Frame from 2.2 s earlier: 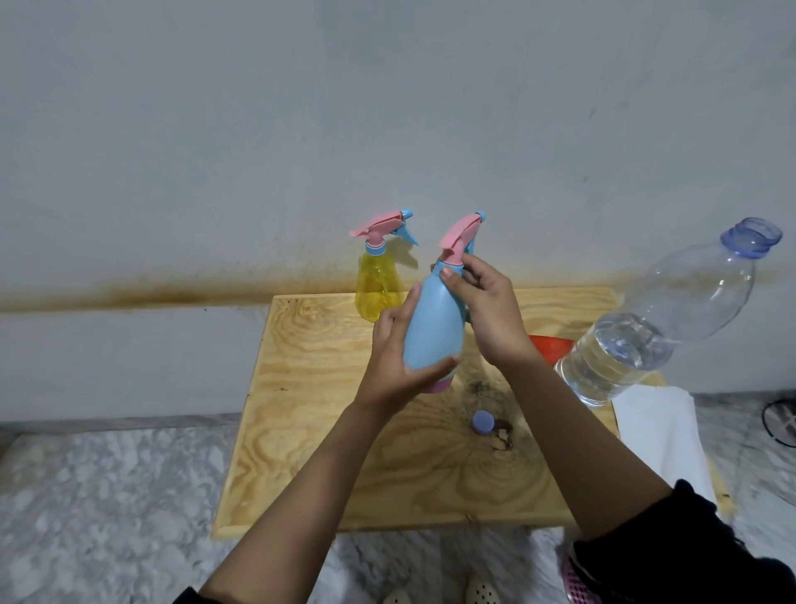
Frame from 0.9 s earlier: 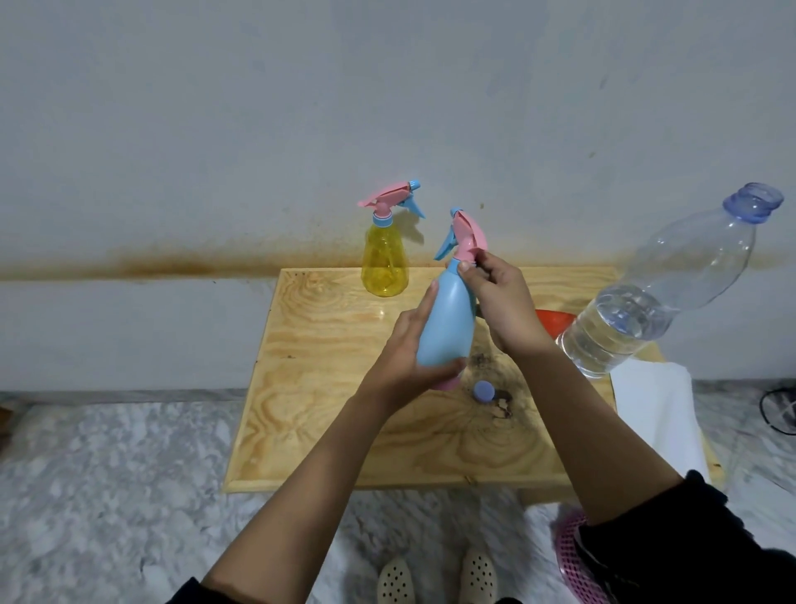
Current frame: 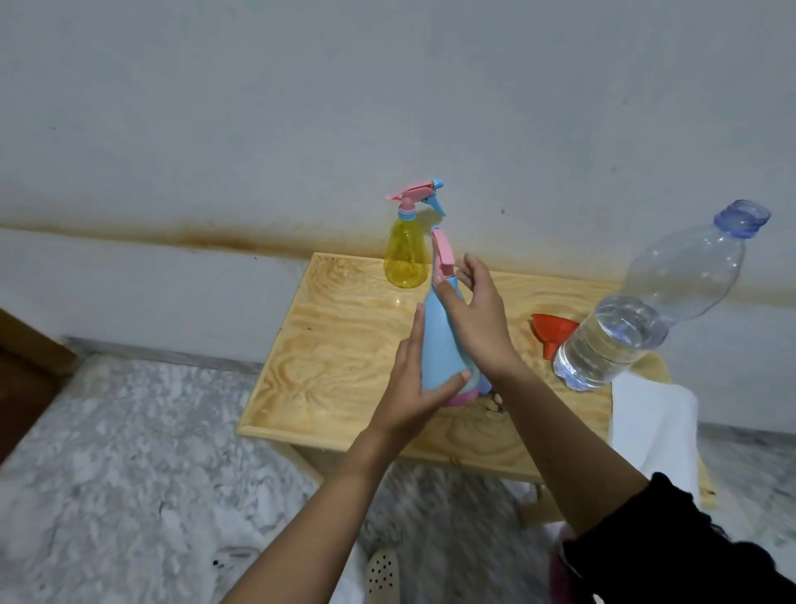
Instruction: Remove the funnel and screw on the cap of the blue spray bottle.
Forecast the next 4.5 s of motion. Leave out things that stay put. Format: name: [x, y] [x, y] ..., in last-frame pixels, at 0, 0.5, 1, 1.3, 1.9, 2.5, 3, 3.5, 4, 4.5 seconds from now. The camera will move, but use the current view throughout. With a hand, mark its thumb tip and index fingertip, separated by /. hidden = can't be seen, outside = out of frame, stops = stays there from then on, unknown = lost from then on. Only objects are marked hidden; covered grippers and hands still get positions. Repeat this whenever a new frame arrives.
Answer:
blue spray bottle: [444, 336] [467, 393] [454, 400] [437, 418] [406, 454] [406, 461] [404, 463] [402, 466] [403, 430] [455, 323]
left hand: [466, 370]/[420, 304] [493, 429]/[439, 354] [422, 408]/[410, 376] [346, 440]/[332, 437] [336, 443]/[319, 428] [345, 430]/[328, 423] [343, 433]/[323, 424] [340, 434]/[322, 425] [360, 417]/[343, 423] [473, 357]/[455, 306]
right hand: [437, 273]/[463, 249] [441, 288]/[445, 288] [444, 296]/[450, 307] [422, 324]/[430, 337] [386, 367]/[390, 378] [382, 377]/[388, 384] [380, 380]/[385, 385] [381, 379]/[384, 396] [395, 353]/[399, 355] [470, 268]/[479, 255]

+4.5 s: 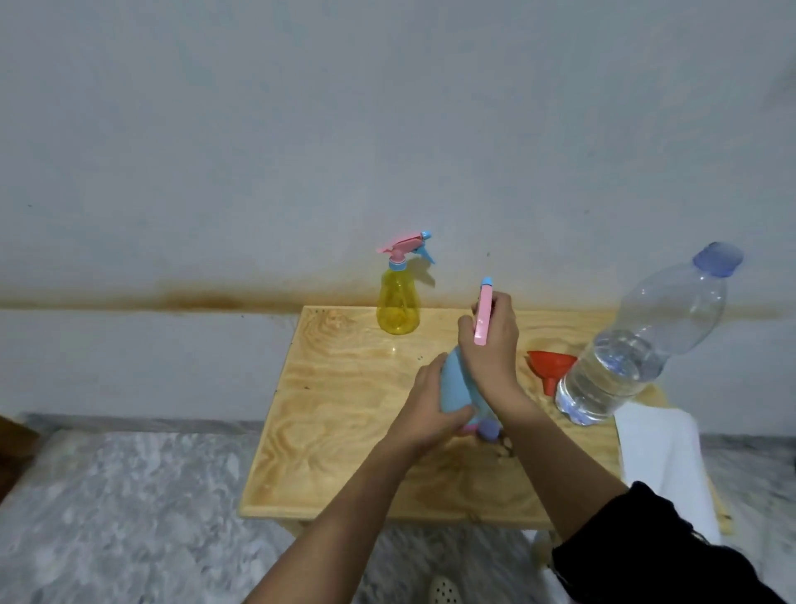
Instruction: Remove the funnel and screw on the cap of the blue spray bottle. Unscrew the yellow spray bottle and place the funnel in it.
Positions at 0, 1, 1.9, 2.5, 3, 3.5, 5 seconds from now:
blue spray bottle: [460, 377] [469, 288] [462, 277] stops
yellow translucent bottle: [398, 303] [398, 303] [398, 303] [398, 303] [395, 302] [399, 306] [452, 374]
pink and blue spray head with tube: [405, 247] [405, 247] [405, 247] [405, 247] [400, 247] [402, 245] [481, 274]
left hand: [482, 411]/[456, 358] [477, 326]/[466, 296] [465, 309]/[448, 290] [440, 323]/[427, 311] [408, 302]/[398, 283] [408, 302]/[390, 288] [474, 370]/[437, 310]
right hand: [469, 320]/[476, 306] [463, 281]/[490, 258] [465, 274]/[495, 255] [472, 288]/[490, 277] [388, 271]/[400, 261] [386, 268]/[401, 260] [452, 304]/[461, 288]

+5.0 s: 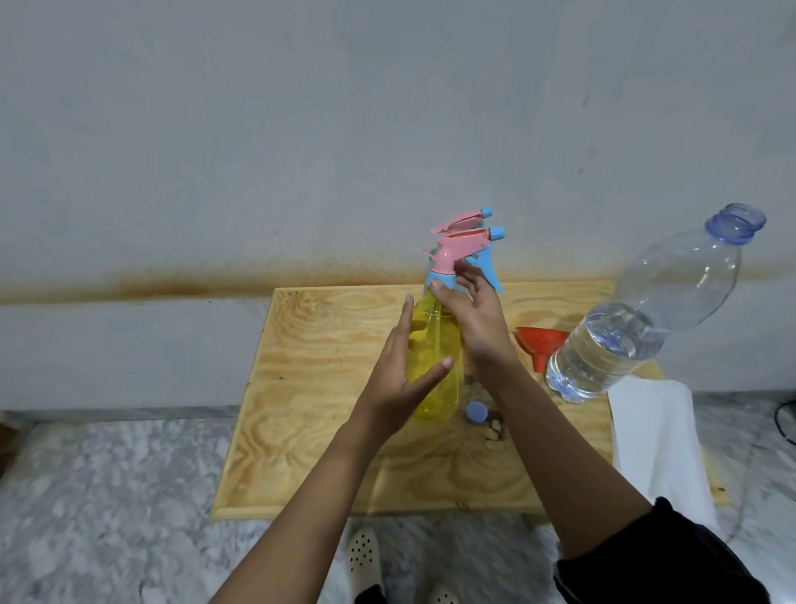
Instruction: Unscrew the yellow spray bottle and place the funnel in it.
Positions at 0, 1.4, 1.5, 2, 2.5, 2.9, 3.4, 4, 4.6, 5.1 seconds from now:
yellow translucent bottle: [434, 357] [400, 346] [401, 345] [406, 346] [405, 348] [405, 348] [410, 360] [403, 347] [400, 355] [399, 353]
pink and blue spray head with tube: [459, 249] [481, 293] [474, 314] [450, 337] [447, 344] stops
red funnel: [540, 344] [540, 344] [540, 344] [540, 344] [540, 344] [536, 334] [512, 331] [404, 278] [400, 297] [399, 296]
left hand: [457, 356]/[414, 290] [419, 362]/[385, 313] [421, 362]/[386, 313] [418, 361]/[389, 308] [412, 355]/[391, 311] [410, 359]/[387, 308] [416, 370]/[398, 317] [413, 352]/[384, 306] [413, 355]/[380, 318] [408, 361]/[382, 318]
right hand: [430, 283]/[440, 263] [477, 307]/[479, 302] [467, 325]/[475, 340] [447, 353]/[456, 342] [505, 318]/[571, 321] [511, 316]/[574, 320] [485, 313]/[538, 315] [394, 309]/[428, 258] [385, 325]/[420, 271] [378, 321]/[426, 271]

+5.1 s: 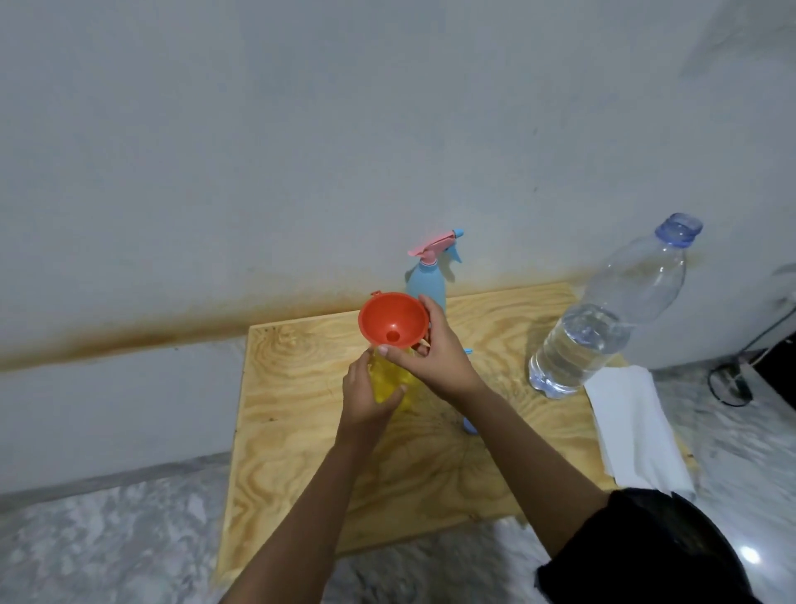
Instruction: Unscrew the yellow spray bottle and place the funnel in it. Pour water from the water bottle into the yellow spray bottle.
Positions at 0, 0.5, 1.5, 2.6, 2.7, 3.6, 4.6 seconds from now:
large clear water bottle: [611, 310] [611, 310] [610, 305] [576, 345] [578, 342] [578, 331] [583, 321]
left hand: [407, 383]/[372, 344] [414, 403]/[379, 382] [655, 304]/[617, 240] [530, 331]/[457, 327] [530, 330]/[457, 328] [514, 330]/[454, 337] [520, 322]/[457, 329]
right hand: [378, 348]/[414, 294] [439, 375]/[462, 331] [571, 351]/[593, 310] [595, 374]/[571, 300] [598, 369]/[575, 297] [609, 357]/[574, 289] [612, 348]/[575, 280]

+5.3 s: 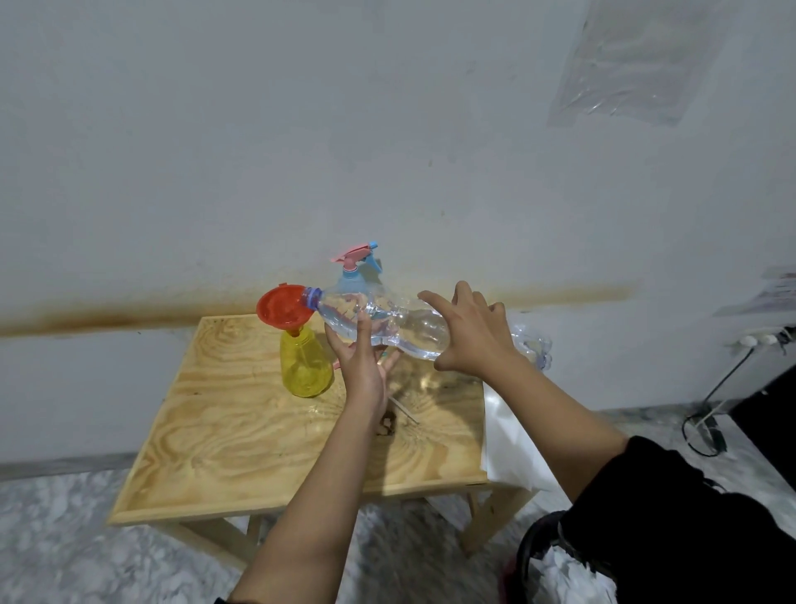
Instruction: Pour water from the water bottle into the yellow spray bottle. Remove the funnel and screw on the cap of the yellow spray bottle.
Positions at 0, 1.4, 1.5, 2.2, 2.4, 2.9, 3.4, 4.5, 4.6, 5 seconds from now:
red funnel: [285, 308] [285, 308] [285, 308] [285, 308] [285, 308] [285, 308] [285, 308] [275, 301] [273, 300] [262, 293]
large clear water bottle: [427, 329] [478, 290] [480, 293] [488, 306] [487, 307] stops
left hand: [367, 312]/[329, 317] [509, 280]/[466, 222] [508, 284]/[468, 226] [512, 307]/[477, 249] [507, 308]/[478, 249] [504, 307]/[477, 248] [479, 308]/[462, 274] [303, 352]/[290, 333] [299, 350]/[289, 331] [298, 351]/[284, 324]
right hand: [440, 358]/[421, 293] [445, 332]/[491, 290] [445, 336]/[493, 295] [453, 342]/[498, 307] [451, 347]/[498, 308] [461, 348]/[497, 306] [486, 353]/[499, 330] [265, 326]/[306, 278] stops

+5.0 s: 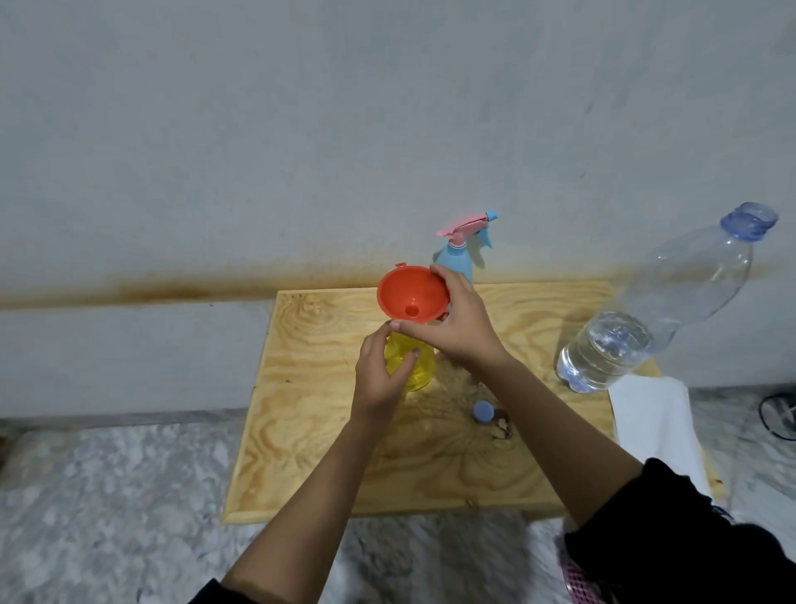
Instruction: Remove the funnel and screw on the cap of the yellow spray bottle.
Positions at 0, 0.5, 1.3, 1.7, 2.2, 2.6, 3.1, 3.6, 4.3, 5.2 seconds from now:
yellow translucent bottle: [409, 359] [408, 356] [412, 346] [418, 346] [417, 346] [415, 347] [415, 347] [415, 350] [415, 351] [434, 337]
pink and blue spray head with tube: [453, 341] [453, 341] [453, 341] [453, 341] [453, 341] [454, 339] [453, 292] [473, 179] [406, 279] [425, 245]
red funnel: [413, 295] [413, 293] [530, 336] [536, 337] [530, 340] stops
left hand: [415, 348]/[400, 316] [414, 349]/[397, 316] [418, 347]/[393, 320] [419, 348]/[396, 316] [415, 350]/[395, 317] [416, 351]/[397, 318] [417, 346]/[396, 317] [415, 350]/[395, 318] [415, 347]/[394, 319] [449, 338]/[409, 285]
right hand: [392, 320]/[429, 261] [396, 318]/[433, 260] [506, 360]/[548, 324] [500, 363]/[531, 334] [485, 345]/[507, 309] [453, 352]/[462, 335] [449, 313]/[460, 304] [461, 211]/[464, 196] [407, 312]/[407, 291] [432, 274]/[422, 258]

